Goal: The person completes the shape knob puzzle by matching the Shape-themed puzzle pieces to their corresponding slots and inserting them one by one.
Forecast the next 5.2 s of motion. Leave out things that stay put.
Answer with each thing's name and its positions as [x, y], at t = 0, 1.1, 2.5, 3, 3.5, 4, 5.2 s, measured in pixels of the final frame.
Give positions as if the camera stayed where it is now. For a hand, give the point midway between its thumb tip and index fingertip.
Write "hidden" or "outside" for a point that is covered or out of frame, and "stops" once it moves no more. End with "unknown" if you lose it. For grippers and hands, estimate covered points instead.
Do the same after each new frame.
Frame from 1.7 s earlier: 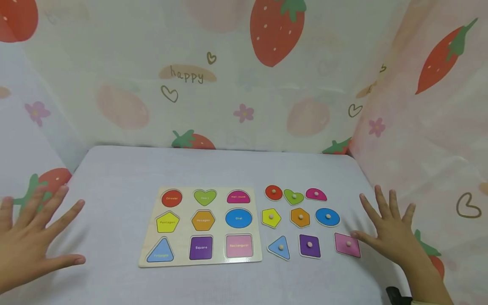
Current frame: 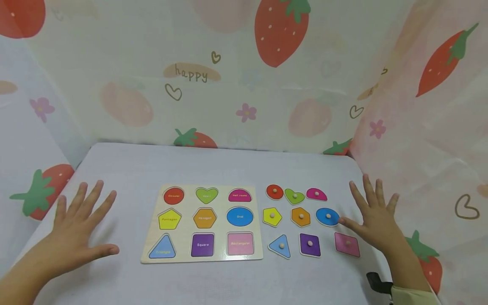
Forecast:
left hand: [124, 218] [141, 221] [153, 236] stops
right hand: [334, 198] [319, 192] [281, 181] [277, 181] [270, 181] [268, 183] [264, 181]

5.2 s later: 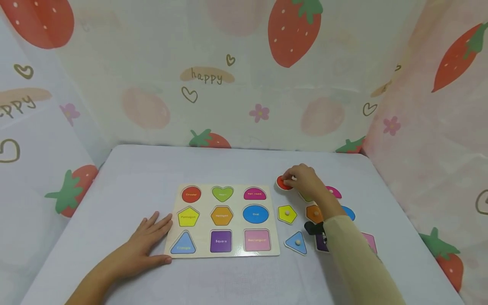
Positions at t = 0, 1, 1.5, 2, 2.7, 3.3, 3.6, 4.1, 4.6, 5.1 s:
red circle puzzle piece: [284, 182] [240, 175] [213, 179] [194, 189] [190, 194] stops
right hand: [277, 180] [236, 173] [212, 176] [194, 184] [189, 189] [190, 189] [191, 187] [212, 186] [249, 184] [275, 177]

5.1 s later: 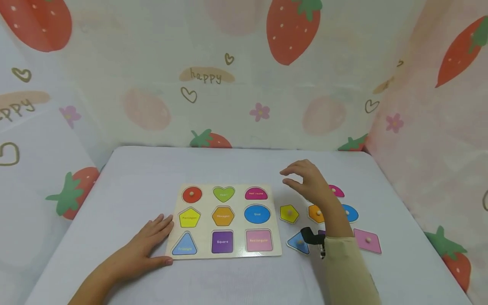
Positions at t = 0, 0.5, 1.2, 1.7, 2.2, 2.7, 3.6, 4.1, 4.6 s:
green heart puzzle piece: [311, 194] [311, 194] [310, 194] [309, 194] [308, 194] [308, 187] [288, 178] [266, 177] [232, 179]
right hand: [277, 177] [297, 182] [305, 190] [303, 190] [301, 190] [302, 184] [283, 177] [264, 175] [233, 177]

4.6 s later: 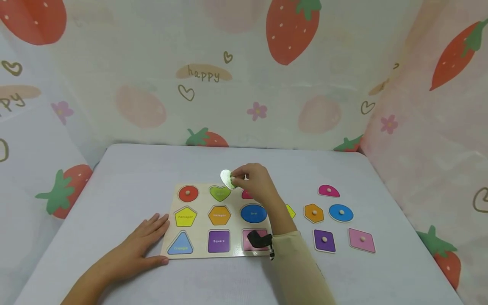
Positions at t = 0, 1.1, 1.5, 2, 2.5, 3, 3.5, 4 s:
green heart puzzle piece: [230, 179] [219, 192] stops
right hand: [230, 177] [218, 189] [219, 189] [219, 186] [229, 179] [251, 177] [285, 165] [319, 168]

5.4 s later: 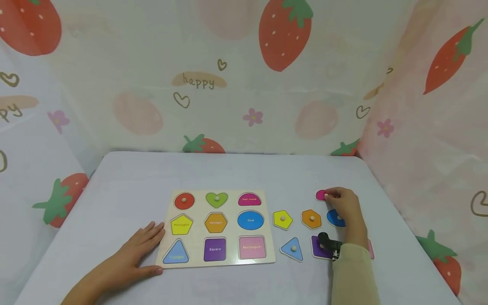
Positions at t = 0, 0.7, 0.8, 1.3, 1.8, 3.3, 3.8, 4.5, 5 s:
magenta semicircle puzzle piece: [326, 196] [325, 183] [325, 181] [305, 173] [279, 176] [249, 198] stops
right hand: [317, 191] [318, 180] [317, 179] [298, 172] [274, 175] [246, 193] stops

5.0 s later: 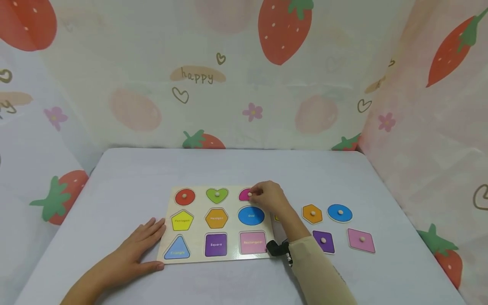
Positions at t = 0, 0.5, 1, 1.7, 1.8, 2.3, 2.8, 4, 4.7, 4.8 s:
yellow pentagon puzzle piece: [277, 218] [277, 218] [283, 215] [282, 215] [282, 215] [274, 208] [249, 205] [197, 209] [181, 217] [180, 218]
right hand: [247, 192] [261, 200] [273, 206] [277, 210] [277, 209] [269, 204] [248, 202] [200, 205] [185, 210] [184, 211]

